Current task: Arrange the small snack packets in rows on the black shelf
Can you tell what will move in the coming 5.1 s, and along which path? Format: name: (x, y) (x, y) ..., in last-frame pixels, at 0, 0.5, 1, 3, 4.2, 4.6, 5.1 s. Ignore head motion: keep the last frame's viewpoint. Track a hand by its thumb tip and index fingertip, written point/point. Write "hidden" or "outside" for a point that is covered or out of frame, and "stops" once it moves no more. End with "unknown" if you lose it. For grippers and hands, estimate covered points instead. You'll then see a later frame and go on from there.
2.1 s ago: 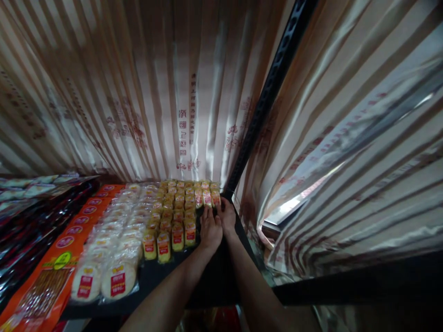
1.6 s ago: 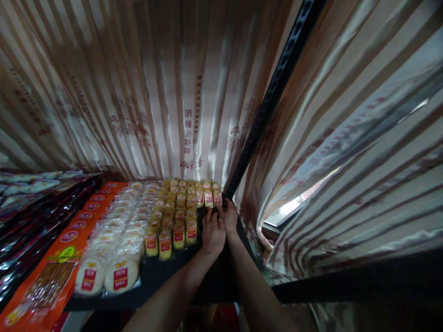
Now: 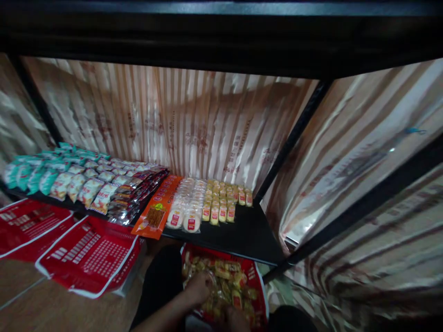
round white rice cracker packet: hidden hidden hidden (193, 290) (199, 272) (192, 268) (181, 242)
left hand: (207, 288)/(213, 292) (210, 292)/(219, 294) (177, 237)/(184, 231) (183, 288)/(186, 297) (191, 279)/(195, 273) (182, 266)/(184, 267) (170, 235)/(172, 232)

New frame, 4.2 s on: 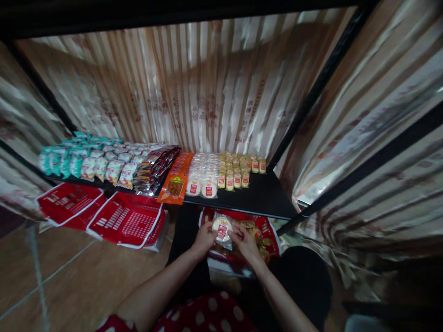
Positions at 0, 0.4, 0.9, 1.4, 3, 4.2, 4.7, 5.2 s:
round white rice cracker packet: (222, 229) (213, 223) (202, 202) (195, 190) stops
left hand: (218, 231)/(220, 226) (208, 222)/(209, 223) (195, 200)/(196, 198) (196, 192)/(188, 182) (199, 189)/(192, 179) unknown
right hand: (230, 230)/(231, 224) (217, 222)/(218, 220) (206, 199)/(207, 198) (200, 187)/(201, 188) (209, 188)/(210, 178) unknown

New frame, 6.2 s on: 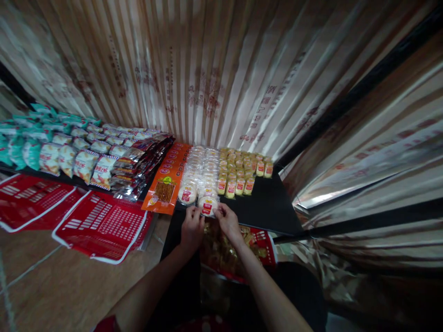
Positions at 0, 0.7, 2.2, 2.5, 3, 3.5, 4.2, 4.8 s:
round white rice cracker packet: (208, 207) (206, 199) stops
round white rice cracker packet: hidden hidden hidden (219, 242) (220, 241) (192, 211) (187, 197) (188, 196)
left hand: (201, 217)/(204, 209) (207, 204)/(206, 199) unknown
right hand: (214, 208)/(213, 206) (213, 203)/(215, 199) (213, 237)/(211, 232) (229, 240)/(224, 233) (229, 243)/(224, 236) (199, 212)/(198, 213) (209, 209)/(211, 201) (209, 204)/(212, 201)

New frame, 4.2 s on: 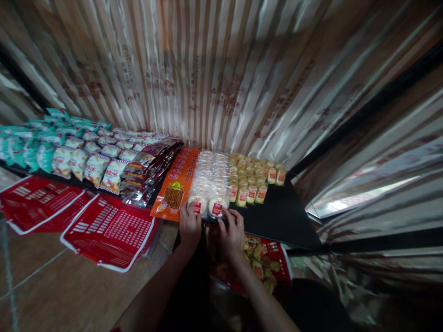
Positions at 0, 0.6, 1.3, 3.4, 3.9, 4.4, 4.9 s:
round white rice cracker packet: hidden hidden hidden hidden (230, 249) (219, 214) (218, 211)
left hand: (198, 213)/(195, 203) (200, 211)/(197, 202) (198, 215)/(197, 203) (222, 252)/(228, 249) (219, 242)/(225, 242) (206, 222)/(209, 212) (206, 221)/(206, 209)

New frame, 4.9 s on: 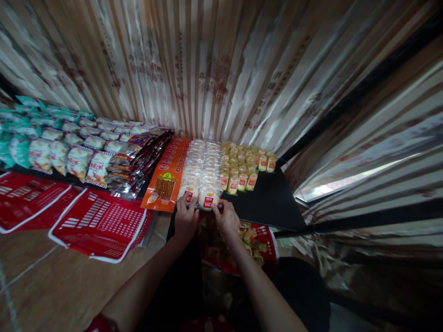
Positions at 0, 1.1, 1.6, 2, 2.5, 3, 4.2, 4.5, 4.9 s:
small yellow snack packet: hidden hidden hidden hidden hidden hidden (230, 232) (243, 233) (246, 228)
left hand: (196, 209)/(197, 198) (207, 204)/(196, 195) (206, 203)/(197, 194) (206, 203)/(198, 193) (202, 208)/(196, 196) (215, 246)/(220, 243) (236, 239)/(234, 232) (241, 241)/(250, 244) (247, 234)/(249, 230)
right hand: (214, 204)/(217, 204) (215, 205)/(218, 202) (214, 203)/(214, 201) (212, 202)/(213, 203) (223, 222)/(218, 219) (217, 254)/(210, 248) (246, 241)/(242, 230) (271, 244)/(259, 231) (267, 240)/(262, 235)

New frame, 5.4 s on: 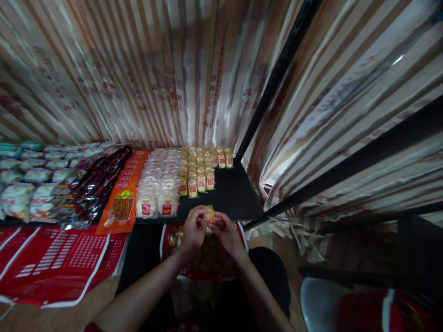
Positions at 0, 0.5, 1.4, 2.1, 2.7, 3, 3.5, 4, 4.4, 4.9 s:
small yellow snack packet: (208, 216) (207, 193) (202, 188) stops
small yellow snack packet: hidden hidden hidden hidden hidden hidden (202, 253) (200, 240) (200, 231) (213, 212)
left hand: (204, 218)/(208, 214) (203, 211)/(209, 204) (199, 208)/(205, 196) (194, 233)/(201, 233) (202, 265)/(202, 268) (203, 264)/(204, 259) (198, 250)/(200, 245) unknown
right hand: (210, 223)/(211, 214) (208, 198)/(210, 193) (207, 195)/(207, 191) (208, 222)/(206, 220) (206, 254)/(204, 252) (201, 252)/(199, 253) (210, 249)/(204, 239) (203, 245)/(201, 241) (203, 240)/(203, 230) (211, 220)/(216, 210)

